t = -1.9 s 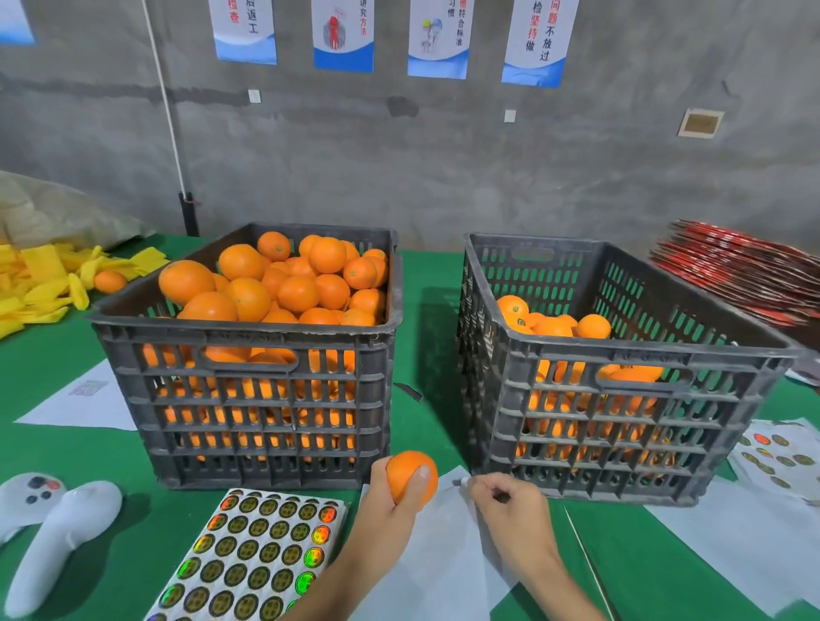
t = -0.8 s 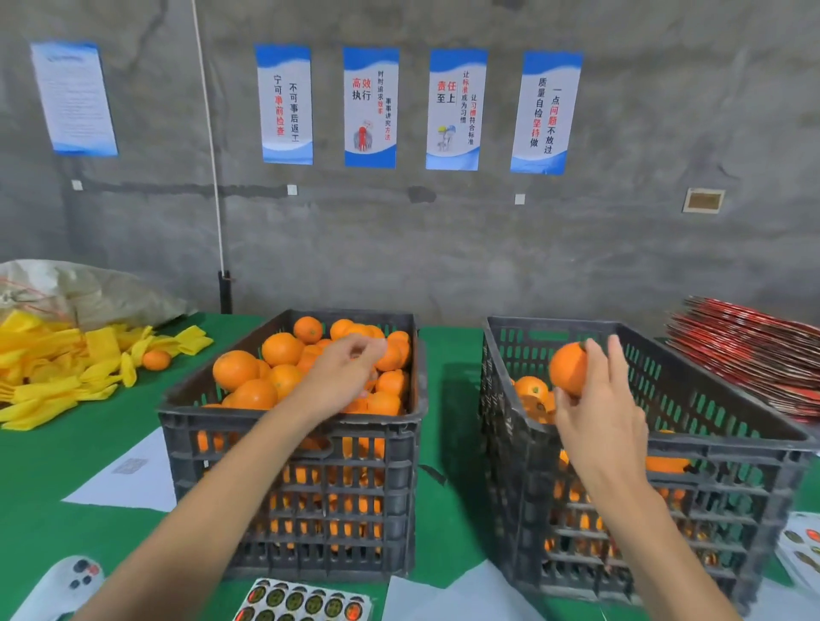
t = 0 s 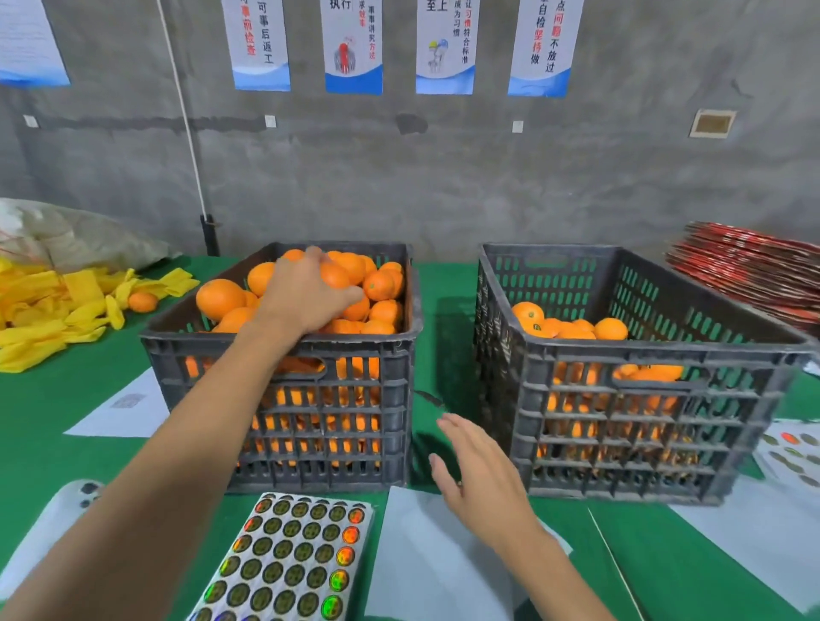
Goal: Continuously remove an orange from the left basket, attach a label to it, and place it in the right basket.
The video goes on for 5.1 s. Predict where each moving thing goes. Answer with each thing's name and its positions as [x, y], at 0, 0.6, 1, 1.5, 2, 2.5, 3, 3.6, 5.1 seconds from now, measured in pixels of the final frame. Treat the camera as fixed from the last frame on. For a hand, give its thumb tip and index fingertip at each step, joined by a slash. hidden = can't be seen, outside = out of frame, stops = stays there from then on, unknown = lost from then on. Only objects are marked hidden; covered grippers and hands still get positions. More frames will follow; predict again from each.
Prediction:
orange: [329, 278] [429, 494] [432, 533] [373, 516] [305, 514] [432, 520] [420, 520] [412, 517] [576, 273]
white backing papers: [442, 563] [484, 572] [613, 577] [633, 573] stops
sheet of round holographic stickers: [287, 561] [287, 561] [287, 561] [287, 561] [321, 596] [456, 567] [449, 564] [444, 558] hidden
left hand: [359, 294]/[329, 272] [454, 517]/[438, 456] [458, 559]/[443, 496] [398, 534]/[382, 483] [335, 527]/[320, 486] [437, 508]/[437, 492] [415, 503]/[419, 483] [405, 498]/[410, 484] [349, 282]/[347, 274]
right hand: [433, 456]/[439, 419] [429, 557]/[432, 507] [551, 546]/[550, 507] [410, 539]/[404, 518] [347, 584]/[344, 528] [463, 588]/[461, 517] [451, 575]/[447, 522] [445, 547]/[437, 534] [558, 292]/[574, 252]

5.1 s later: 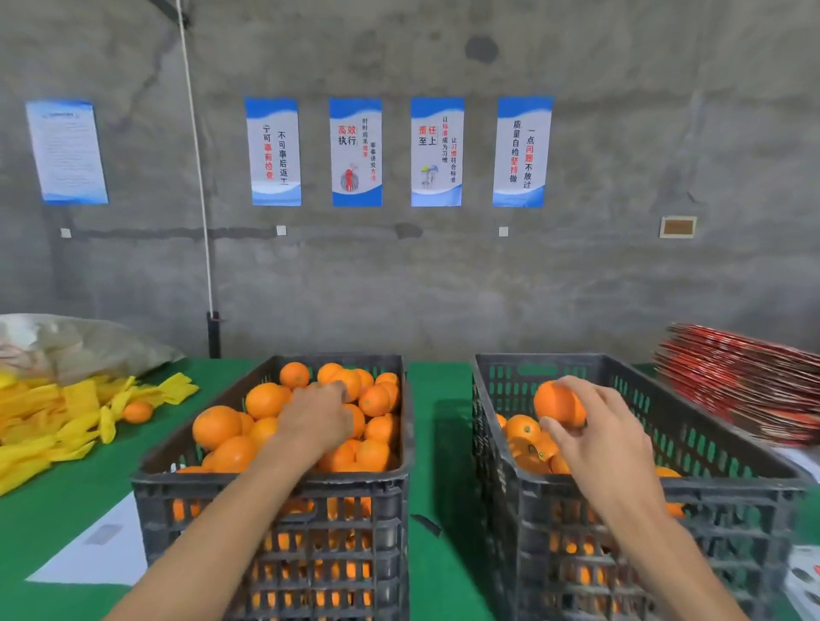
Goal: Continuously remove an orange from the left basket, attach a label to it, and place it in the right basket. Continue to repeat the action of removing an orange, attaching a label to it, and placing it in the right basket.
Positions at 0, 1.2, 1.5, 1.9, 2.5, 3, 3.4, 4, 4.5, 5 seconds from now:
orange: hidden [456, 503] outside outside outside outside outside outside outside outside
left hand: [344, 408]/[342, 398] [466, 513]/[450, 463] outside/[451, 591] outside outside outside outside outside outside outside
right hand: [545, 423]/[555, 383] [489, 488]/[467, 456] [482, 610]/[459, 579] outside outside outside outside outside outside outside

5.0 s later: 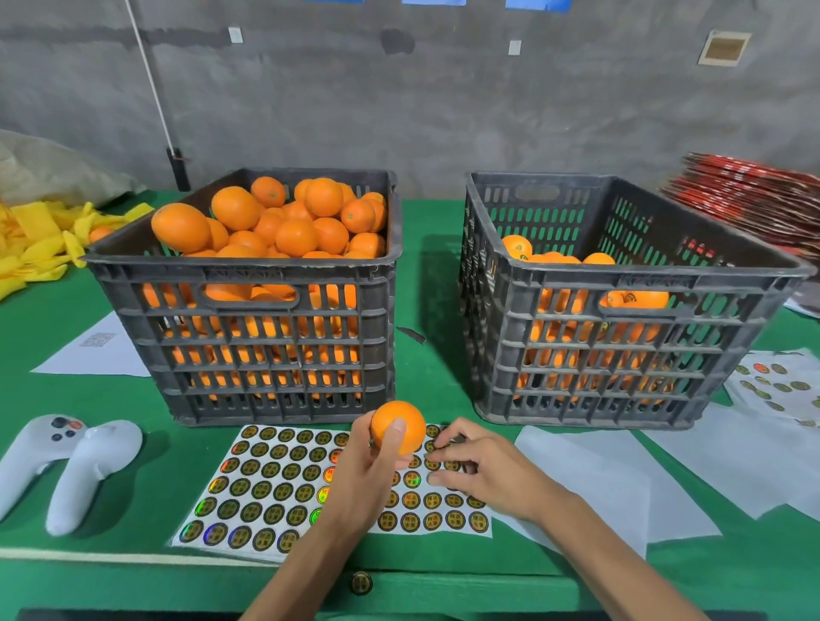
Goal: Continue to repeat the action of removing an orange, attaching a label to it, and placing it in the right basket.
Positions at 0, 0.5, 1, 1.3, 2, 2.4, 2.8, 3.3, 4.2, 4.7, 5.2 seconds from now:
orange: [398, 428] [402, 429] [401, 431] [399, 432] [399, 433] [399, 434] [389, 430] [390, 443] [391, 444] [400, 410] [473, 238]
left hand: [399, 421]/[395, 410] [406, 424]/[396, 408] [396, 420]/[394, 409] [396, 417]/[393, 409] [398, 421]/[397, 414] [400, 420]/[390, 408] [383, 416]/[384, 410] [376, 430]/[385, 421] [380, 426]/[390, 416] [386, 395]/[398, 389] [457, 213]/[441, 207]
right hand: [431, 475]/[424, 455] [434, 474]/[426, 457] [434, 464]/[428, 457] [436, 461]/[430, 460] [434, 462]/[433, 466] [444, 457]/[443, 426] [426, 470]/[426, 437] [424, 483]/[423, 446] [421, 460]/[422, 464] [428, 394]/[417, 394] [457, 274]/[501, 208]

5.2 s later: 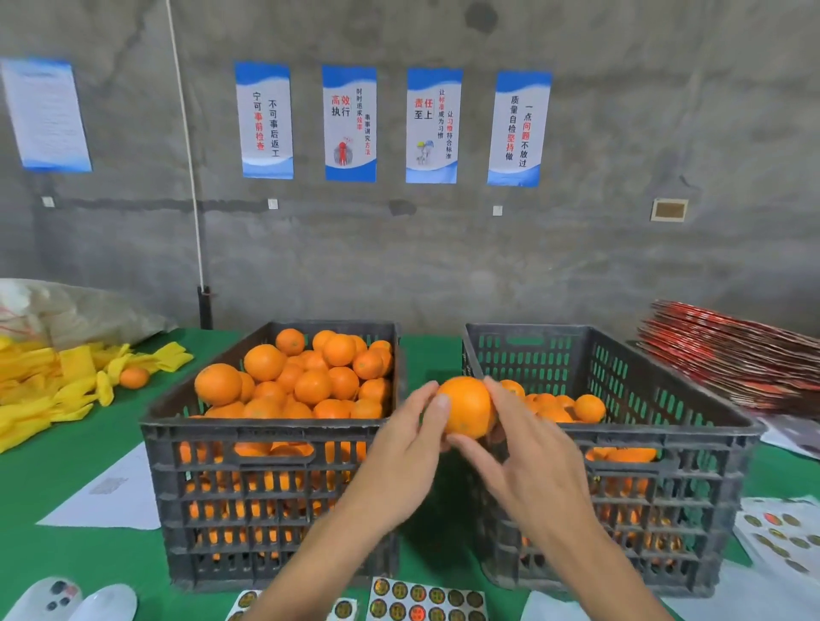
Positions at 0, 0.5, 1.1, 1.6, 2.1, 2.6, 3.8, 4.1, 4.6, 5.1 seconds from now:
orange: [340, 350] [355, 344] [369, 320] [428, 476] [405, 581] [402, 585] [399, 587] [411, 531] [494, 378] hidden
left hand: [450, 392]/[438, 376] [361, 359]/[356, 329] [381, 332]/[373, 300] [447, 499]/[429, 442] [425, 577]/[401, 548] [412, 573]/[397, 550] [409, 573]/[396, 553] [415, 518]/[418, 513] [413, 363]/[423, 369] [364, 431]/[364, 423]
right hand: [453, 438]/[486, 381] [511, 371]/[514, 342] [471, 367]/[480, 342] [425, 509]/[442, 448] outside/[428, 594] outside/[429, 606] [445, 555]/[447, 572] [434, 530]/[426, 511] [490, 402]/[505, 352] [479, 424]/[488, 392]

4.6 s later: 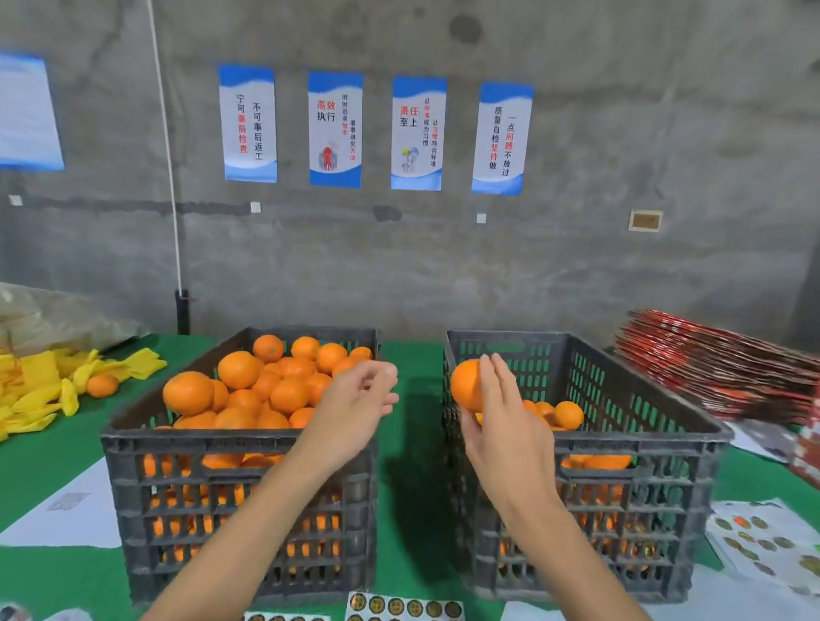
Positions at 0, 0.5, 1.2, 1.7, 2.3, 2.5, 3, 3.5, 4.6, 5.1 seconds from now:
orange: hidden hidden hidden hidden [367, 360] [400, 444] [396, 585] [385, 600] [379, 600] [386, 583]
left hand: [390, 370]/[400, 377] [341, 440]/[342, 432] [331, 441]/[333, 425] [329, 440]/[327, 424] [390, 375]/[363, 332] [416, 478]/[392, 403] [410, 606]/[387, 550] [393, 614]/[384, 570] [384, 603]/[382, 580] [395, 585]/[383, 549]
right hand: [468, 410]/[483, 360] [457, 432]/[466, 400] [457, 434]/[465, 406] [455, 436]/[463, 404] [440, 447]/[444, 405] [413, 507]/[436, 439] outside/[408, 575] [406, 606]/[403, 600] [404, 602]/[406, 606] [414, 565]/[404, 564]

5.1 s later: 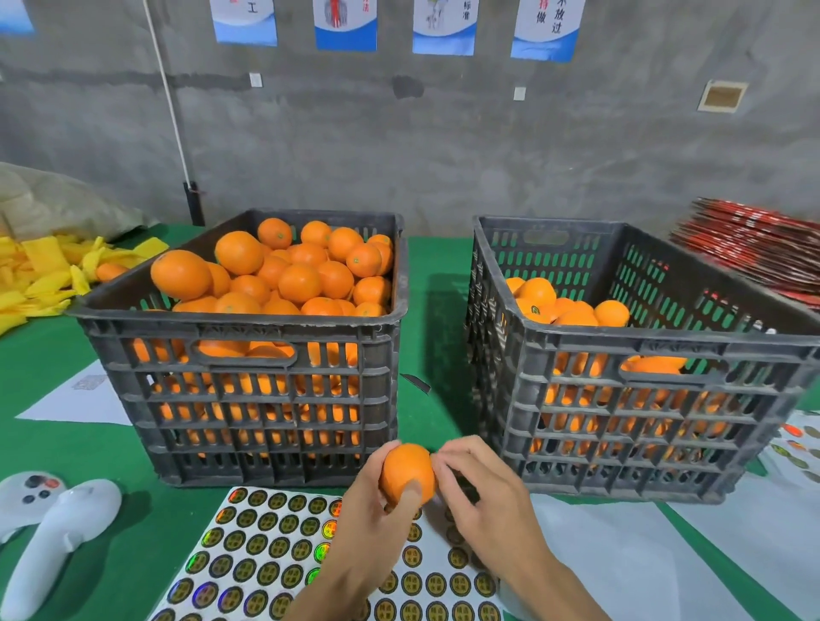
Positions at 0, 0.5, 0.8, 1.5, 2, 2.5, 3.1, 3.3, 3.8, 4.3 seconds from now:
orange: [409, 475] [492, 284] [540, 268] hidden hidden hidden hidden hidden hidden hidden
orange: hidden hidden hidden [328, 259] [425, 426] [410, 487] [412, 495] [413, 498] [411, 496] [428, 408]
left hand: [418, 478]/[405, 443] [469, 308]/[439, 262] [333, 263]/[318, 246] [355, 275]/[343, 222] [446, 457]/[426, 389] [428, 493]/[407, 448] [426, 509]/[414, 458] [425, 514]/[417, 460] [423, 513]/[414, 460] [442, 410]/[428, 373]
right hand: [439, 462]/[429, 460] [487, 316]/[522, 258] [560, 321]/[569, 255] [423, 323]/[429, 278] [448, 451]/[449, 398] [438, 536]/[447, 490] [446, 506]/[440, 511] [436, 517]/[441, 514] [450, 500]/[448, 507] [442, 446]/[449, 379]

